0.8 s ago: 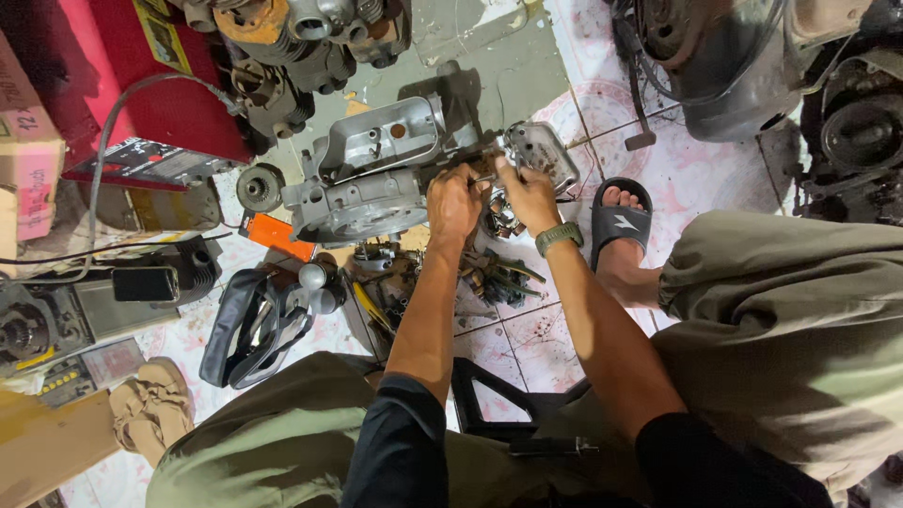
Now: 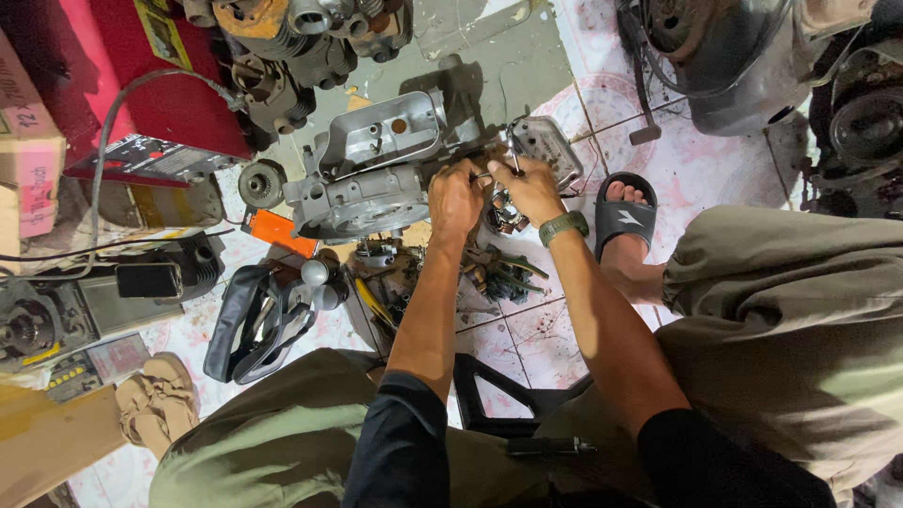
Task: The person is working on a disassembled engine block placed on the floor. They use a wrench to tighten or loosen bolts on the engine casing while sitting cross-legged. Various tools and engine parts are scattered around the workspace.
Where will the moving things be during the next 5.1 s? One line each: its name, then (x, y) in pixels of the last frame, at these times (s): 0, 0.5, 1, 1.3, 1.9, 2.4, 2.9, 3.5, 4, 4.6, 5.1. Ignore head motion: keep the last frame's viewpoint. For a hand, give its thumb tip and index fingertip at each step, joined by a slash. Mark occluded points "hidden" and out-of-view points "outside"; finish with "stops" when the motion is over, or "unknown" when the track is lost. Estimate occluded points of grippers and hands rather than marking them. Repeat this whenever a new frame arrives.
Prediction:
silver locking pliers: hidden hidden hidden hidden hidden hidden hidden hidden (433, 259) (468, 246) (523, 158)
left hand: (481, 180)/(477, 179) (486, 180)/(478, 179) (485, 181)/(477, 178) (484, 180)/(476, 177) (487, 180)/(478, 180) (484, 180)/(475, 180) (483, 182)/(475, 181) (453, 231)/(460, 214) (388, 286)/(390, 281) (428, 269)/(431, 261) (478, 208)/(477, 186)
right hand: (499, 162)/(502, 175) (497, 162)/(496, 170) (495, 167)/(496, 163) (502, 158)/(506, 177) (498, 162)/(497, 166) (497, 170)/(498, 151) (501, 170)/(496, 160) (484, 236)/(486, 235) (436, 266)/(445, 261) (477, 255)/(482, 249) (532, 170)/(526, 164)

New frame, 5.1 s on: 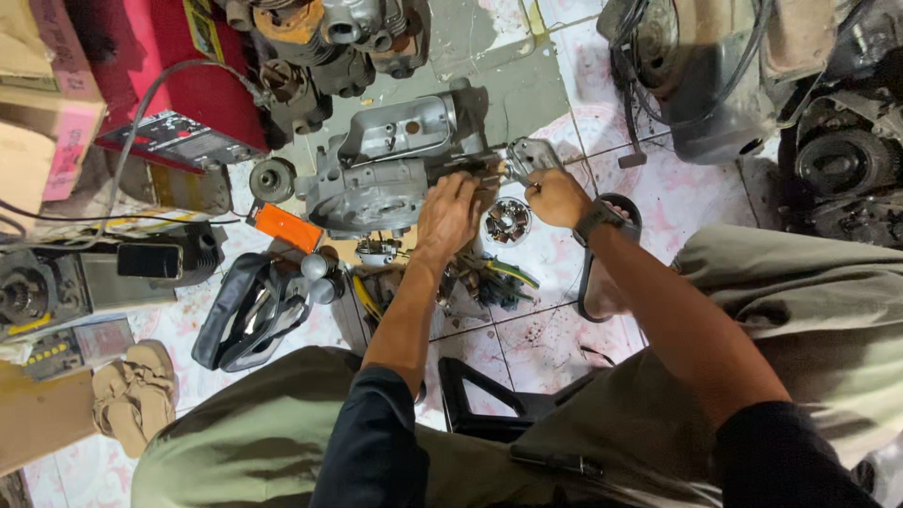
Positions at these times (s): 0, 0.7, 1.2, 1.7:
silver locking pliers: (519, 169) (509, 149) (498, 137) (497, 147)
left hand: (476, 204)/(477, 183) (484, 193)/(474, 151) (473, 195)/(467, 178) (465, 178)/(465, 190)
right hand: (527, 180)/(522, 175) (516, 161)/(512, 164) (507, 152)/(513, 151) (497, 162)/(507, 157)

